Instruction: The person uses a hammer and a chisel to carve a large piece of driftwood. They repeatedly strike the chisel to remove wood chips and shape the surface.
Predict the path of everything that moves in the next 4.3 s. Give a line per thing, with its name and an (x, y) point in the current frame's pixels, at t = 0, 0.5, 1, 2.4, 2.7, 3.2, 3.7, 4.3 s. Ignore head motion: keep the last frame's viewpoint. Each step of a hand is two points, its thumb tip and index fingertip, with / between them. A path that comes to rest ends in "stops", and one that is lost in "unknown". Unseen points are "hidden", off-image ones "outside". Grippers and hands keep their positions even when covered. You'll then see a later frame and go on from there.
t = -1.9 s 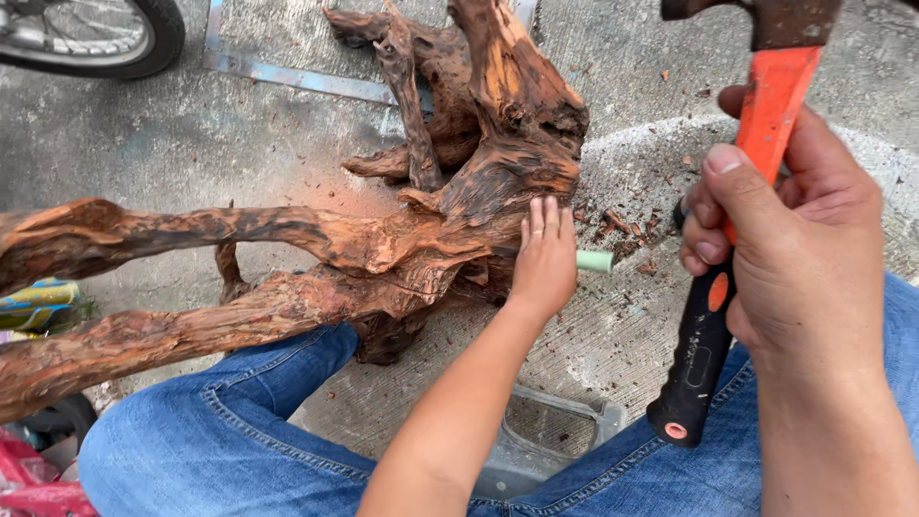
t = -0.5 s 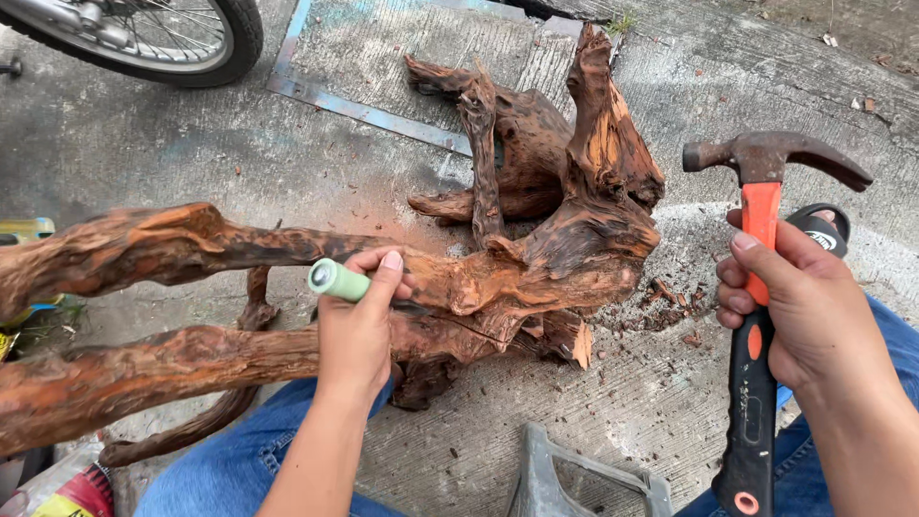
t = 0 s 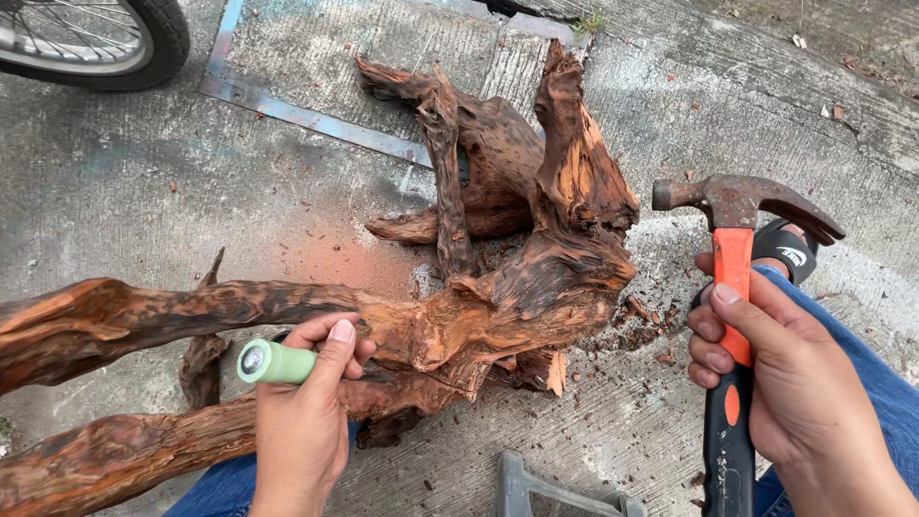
claw hammer with orange and black handle: (732, 323) (750, 336) (788, 372) (487, 425) (470, 467) (351, 377) (432, 344) (445, 354)
chisel with pale green handle: (304, 368) (348, 353) (455, 306) (516, 363) (541, 424) (558, 369) (557, 371) (548, 360)
left hand: (343, 328)/(350, 319) (390, 327)/(384, 316) (483, 304)/(480, 290) (517, 385)/(517, 328) (520, 431)/(529, 354) (386, 345)/(382, 339) (428, 391)/(428, 322) (446, 365)/(441, 329)
right hand: (714, 296)/(695, 260) (735, 302)/(716, 270) (767, 314)/(771, 300) (568, 412)/(536, 355) (558, 451)/(563, 420) (548, 381)/(558, 362) (556, 390)/(548, 356) (536, 377)/(548, 336)

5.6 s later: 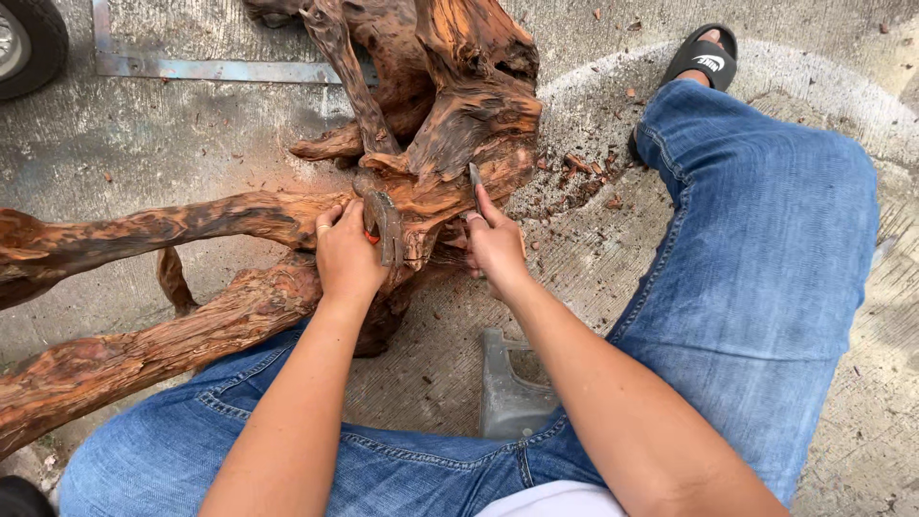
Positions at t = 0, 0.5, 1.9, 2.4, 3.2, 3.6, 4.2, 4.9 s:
chisel with pale green handle: (480, 205) (496, 207) (487, 205) (511, 207) (482, 210) (491, 214) (479, 221) (484, 215)
right hand: (474, 218)/(479, 190) (493, 226)/(478, 199) (481, 230)/(475, 195) (506, 216)/(496, 190) (476, 227)/(476, 188) (479, 227)/(469, 194) (469, 225)/(469, 196) (473, 221)/(475, 194)

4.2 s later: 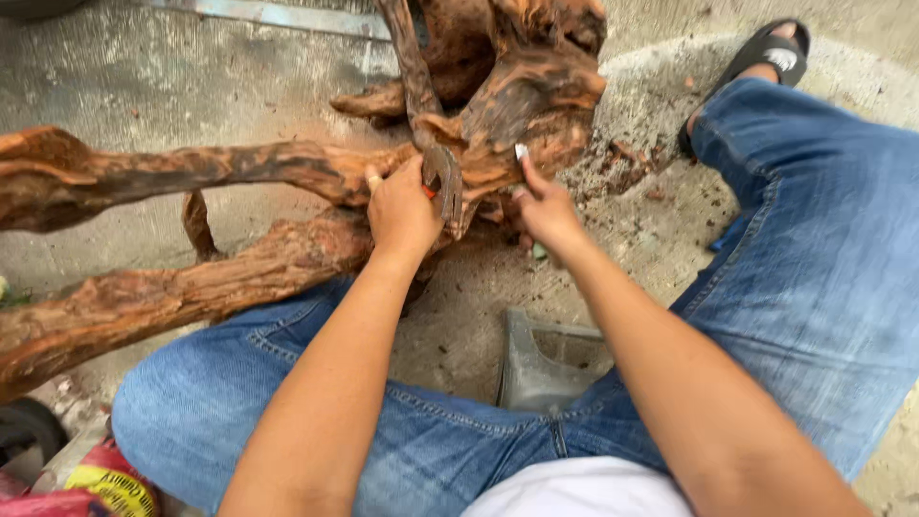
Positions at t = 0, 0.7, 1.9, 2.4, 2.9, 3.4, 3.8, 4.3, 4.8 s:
claw hammer with orange and black handle: (437, 187) (438, 179) (403, 202) (409, 295) (393, 237) (354, 303) (417, 284) (418, 297) (427, 259)
chisel with pale green handle: (528, 187) (536, 181) (520, 181) (472, 155) (538, 182) (601, 239) (518, 234) (437, 243) (426, 218)
left hand: (433, 209)/(422, 164) (428, 203)/(421, 156) (388, 166)/(403, 156) (344, 241)/(363, 236) (395, 196)/(385, 191) (322, 229)/(361, 209) (426, 217)/(453, 204) (393, 211)/(431, 203) (386, 194)/(420, 195)
right hand: (518, 190)/(520, 160) (525, 186)/(527, 158) (483, 199)/(521, 156) (468, 176)/(465, 154) (542, 200)/(555, 213) (612, 272)/(587, 212) (519, 250)/(515, 233) (434, 283)/(448, 215) (443, 292)/(440, 277)

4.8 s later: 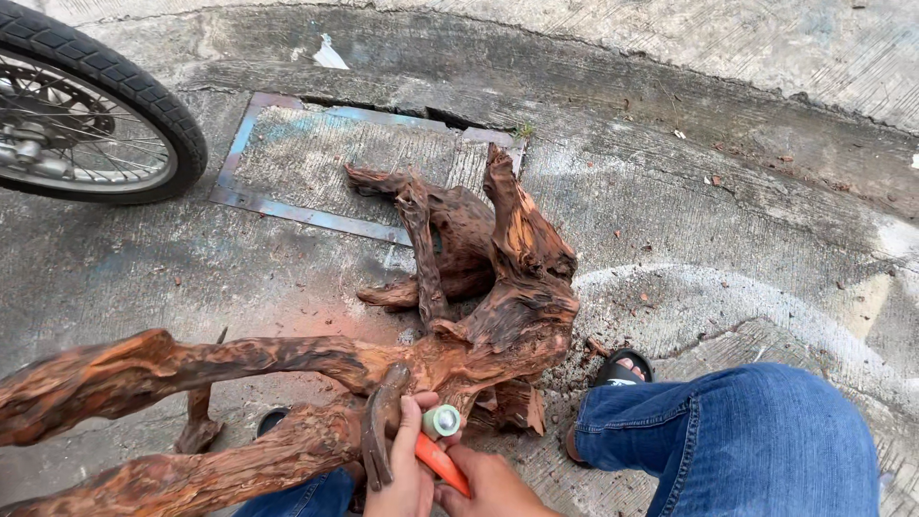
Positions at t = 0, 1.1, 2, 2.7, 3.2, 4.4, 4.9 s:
claw hammer with orange and black handle: (434, 458) (541, 342) (638, 338) (521, 464) (507, 485) (545, 454) (579, 456)
chisel with pale green handle: (438, 421) (439, 395) (487, 345) (488, 345) (490, 350) (501, 360) (511, 362)
left hand: (408, 398)/(435, 399) (469, 396)/(465, 393) (510, 345)/(503, 335) (515, 345)/(504, 336) (516, 341)/(502, 338) (515, 354)/(511, 348) (527, 349)/(515, 354)
right hand: (445, 494)/(442, 477) (533, 363)/(528, 364) (601, 331)/(601, 333) (501, 481)/(525, 478) (493, 500)/(516, 497) (542, 458)/(537, 477) (558, 465)/(567, 498)

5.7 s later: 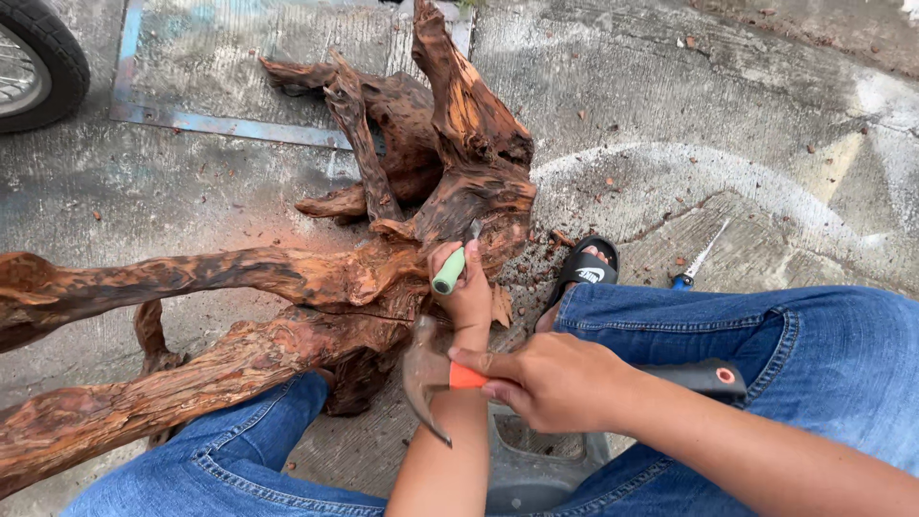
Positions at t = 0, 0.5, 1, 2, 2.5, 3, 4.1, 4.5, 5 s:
claw hammer with orange and black handle: (524, 378) (511, 346) (496, 368) (478, 373) (480, 349) (468, 365) (674, 218) (676, 220) (638, 258)
chisel with pale green handle: (455, 261) (452, 263) (447, 264) (445, 263) (446, 260) (445, 263) (559, 260) (514, 196) (563, 232)
left hand: (470, 250)/(461, 250) (476, 249)/(462, 253) (466, 245)/(454, 244) (458, 245)/(447, 249) (459, 248)/(449, 251) (457, 245)/(448, 247) (545, 260)/(567, 258) (529, 215)/(532, 193) (556, 237)/(576, 235)
right hand: (490, 389)/(455, 354) (479, 359)/(494, 375) (462, 373)/(479, 379) (445, 377)/(455, 386) (441, 357)/(443, 355) (434, 364)/(439, 367) (698, 174)/(670, 164) (685, 168)/(666, 167) (651, 208)/(632, 223)

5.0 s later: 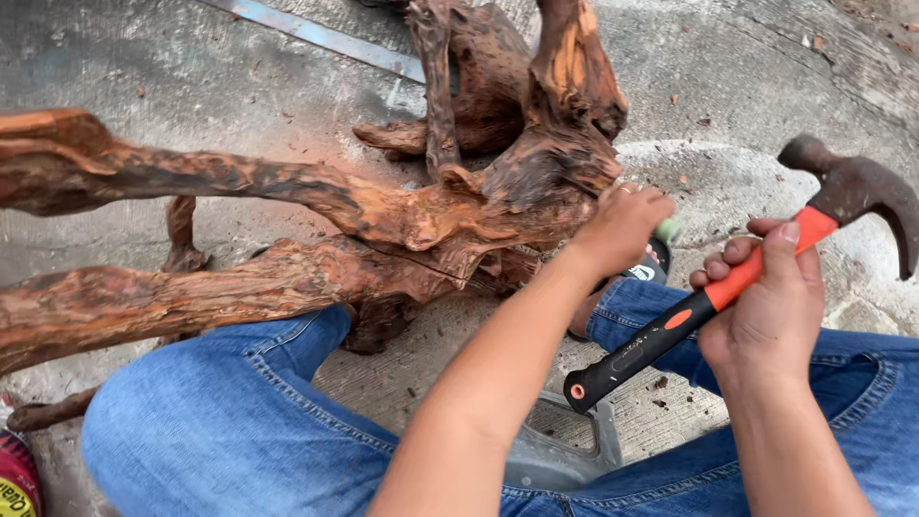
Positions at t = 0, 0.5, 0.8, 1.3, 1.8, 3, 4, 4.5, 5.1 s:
claw hammer with orange and black handle: (754, 270) (735, 317) (707, 326) (711, 316) (709, 307) (744, 258) (722, 282) (727, 289) (753, 267)
chisel with pale green handle: (646, 220) (650, 222) (658, 211) (657, 207) (661, 189) (648, 185) (654, 181) (657, 182) (652, 173)
left hand: (636, 223)/(661, 227) (633, 228)/(668, 230) (655, 218)/(683, 221) (664, 206)/(686, 209) (654, 194)/(691, 188) (647, 187)/(684, 176) (644, 192)/(689, 172) (660, 187)/(690, 178) (639, 179)/(680, 160)
right hand: (790, 219)/(760, 230) (776, 273)/(748, 278) (744, 288)/(729, 294) (735, 268)/(715, 283) (726, 261)/(718, 279) (757, 205)/(748, 231) (744, 227)/(731, 253) (751, 226)/(738, 253) (755, 197)/(748, 228)

